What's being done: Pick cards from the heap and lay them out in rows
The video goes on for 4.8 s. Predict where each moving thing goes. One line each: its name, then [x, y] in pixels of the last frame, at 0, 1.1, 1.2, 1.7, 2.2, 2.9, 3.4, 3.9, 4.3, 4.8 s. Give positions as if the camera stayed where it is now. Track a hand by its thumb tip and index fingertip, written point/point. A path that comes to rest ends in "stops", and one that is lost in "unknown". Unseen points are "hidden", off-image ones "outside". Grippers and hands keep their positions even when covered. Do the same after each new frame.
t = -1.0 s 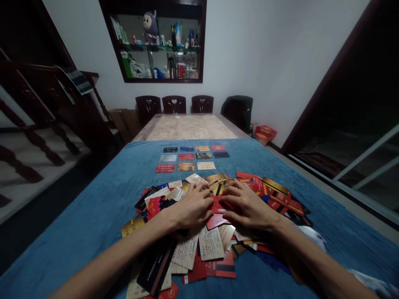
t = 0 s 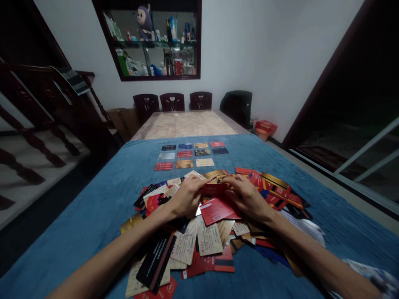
red card with gold emblem: [214, 189] [214, 185] [215, 185] [216, 183] [217, 179] [221, 155] [223, 135] [220, 135] [219, 141] [219, 141]
left hand: [201, 191]/[213, 185] [204, 191]/[210, 182] [204, 191]/[211, 183] [203, 195]/[213, 179] [205, 192]/[213, 175] [211, 167]/[215, 154] [215, 145]/[217, 135] [214, 142]/[214, 140] [214, 147]/[213, 145] [212, 147]/[212, 146]
right hand: [228, 190]/[219, 183] [225, 192]/[216, 177] [225, 192]/[217, 177] [227, 191]/[220, 171] [228, 188]/[222, 171] [229, 165]/[223, 152] [228, 144]/[223, 134] [225, 141]/[224, 140] [224, 145]/[222, 144] [223, 145]/[221, 145]

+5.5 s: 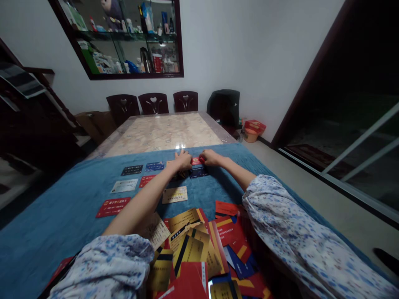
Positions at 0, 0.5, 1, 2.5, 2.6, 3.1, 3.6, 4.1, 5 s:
gold card with black stripe: [268, 224] [268, 224] [268, 224] [265, 224] [266, 225] [267, 224] [264, 214] [265, 212] [266, 207]
left hand: [189, 165]/[191, 165] [192, 162]/[195, 159] [201, 171]/[209, 164] [257, 229]/[256, 226] [256, 230]/[255, 228] [262, 226]/[256, 230] [254, 211]/[256, 219] [248, 209]/[252, 213] [247, 205]/[256, 201]
right hand: [204, 162]/[200, 161] [214, 160]/[206, 157] [229, 169]/[220, 168] [272, 238]/[266, 227] [272, 239]/[266, 227] [279, 231]/[272, 231] [283, 220]/[268, 218] [282, 219]/[271, 211] [280, 221]/[271, 204]

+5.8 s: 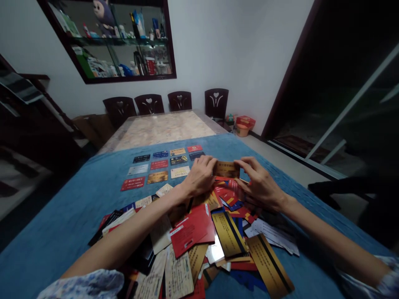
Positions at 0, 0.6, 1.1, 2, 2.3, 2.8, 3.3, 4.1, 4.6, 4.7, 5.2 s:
gold card with black stripe: [227, 169] [187, 172] [164, 173] [157, 178] stops
left hand: [213, 175]/[218, 163] [178, 182]/[181, 168] [155, 182]/[158, 171] [148, 186]/[151, 181] [148, 186]/[151, 182] [147, 185]/[152, 181] [146, 185]/[151, 182] [173, 177]/[179, 171] [212, 185]/[217, 180] [221, 187]/[224, 184] [241, 197]/[236, 192]
right hand: [238, 176]/[232, 162] [198, 178]/[194, 168] [174, 179]/[172, 169] [166, 182]/[167, 177] [167, 183]/[167, 177] [168, 181]/[167, 178] [167, 179]/[166, 177] [205, 163]/[204, 166] [236, 173]/[235, 175] [239, 174]/[238, 177] [242, 182]/[236, 181]

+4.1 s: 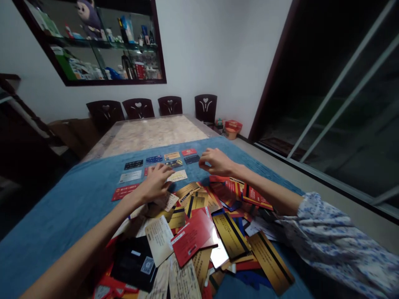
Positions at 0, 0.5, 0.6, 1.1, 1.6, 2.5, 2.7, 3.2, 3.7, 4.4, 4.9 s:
red card with lines of text: hidden hidden hidden [234, 182] [236, 183] [242, 181] [241, 179] [233, 175] [230, 172] [230, 169] [230, 169]
left hand: [170, 182]/[176, 176] [211, 188]/[215, 183] [219, 190]/[222, 186] [239, 198]/[233, 193] [242, 191]/[233, 186] [239, 184]/[238, 185] [238, 183]/[237, 185] [220, 178]/[225, 182] [219, 175]/[225, 176] [218, 170]/[223, 165] [220, 175]/[222, 166]
right hand: [203, 166]/[201, 169] [232, 174]/[231, 177] [235, 176]/[234, 178] [238, 183]/[233, 182] [241, 181]/[234, 181] [241, 183]/[236, 182] [240, 180]/[235, 181] [240, 176]/[236, 176] [240, 175]/[235, 169] stops

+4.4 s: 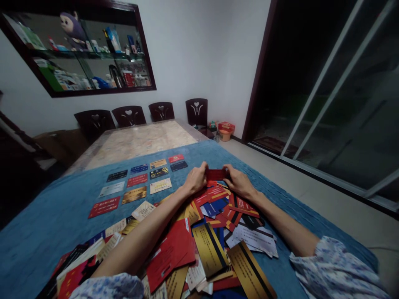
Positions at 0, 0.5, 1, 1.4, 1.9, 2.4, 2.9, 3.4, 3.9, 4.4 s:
red card with lines of text: [216, 174] [215, 175] [215, 172] [210, 173] [197, 179] [166, 184] [136, 186] [126, 183] [129, 183] [130, 184]
left hand: [203, 176]/[208, 171] [206, 181]/[208, 173] [205, 182]/[209, 171] [202, 182]/[205, 172] [190, 187]/[192, 176] [164, 193]/[166, 182] [137, 195]/[140, 184] [126, 191]/[130, 180] [128, 192]/[130, 187] [129, 192]/[132, 187]
right hand: [225, 179]/[222, 171] [225, 180]/[221, 170] [224, 178]/[222, 166] [222, 178]/[218, 165] [210, 183]/[206, 172] [185, 187]/[182, 176] [158, 188]/[158, 179] [146, 184]/[147, 177] [147, 185]/[149, 179] [148, 185]/[150, 180]

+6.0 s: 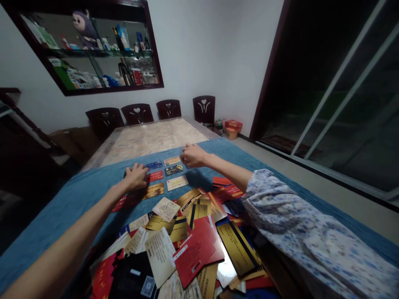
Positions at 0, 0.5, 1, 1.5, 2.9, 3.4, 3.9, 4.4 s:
red card with stripe: hidden hidden [256, 192] [261, 186] [253, 181] [251, 171] stops
right hand: [185, 163]/[184, 163] [229, 167]/[229, 169] [257, 182]/[253, 184] [260, 179]/[260, 182] unknown

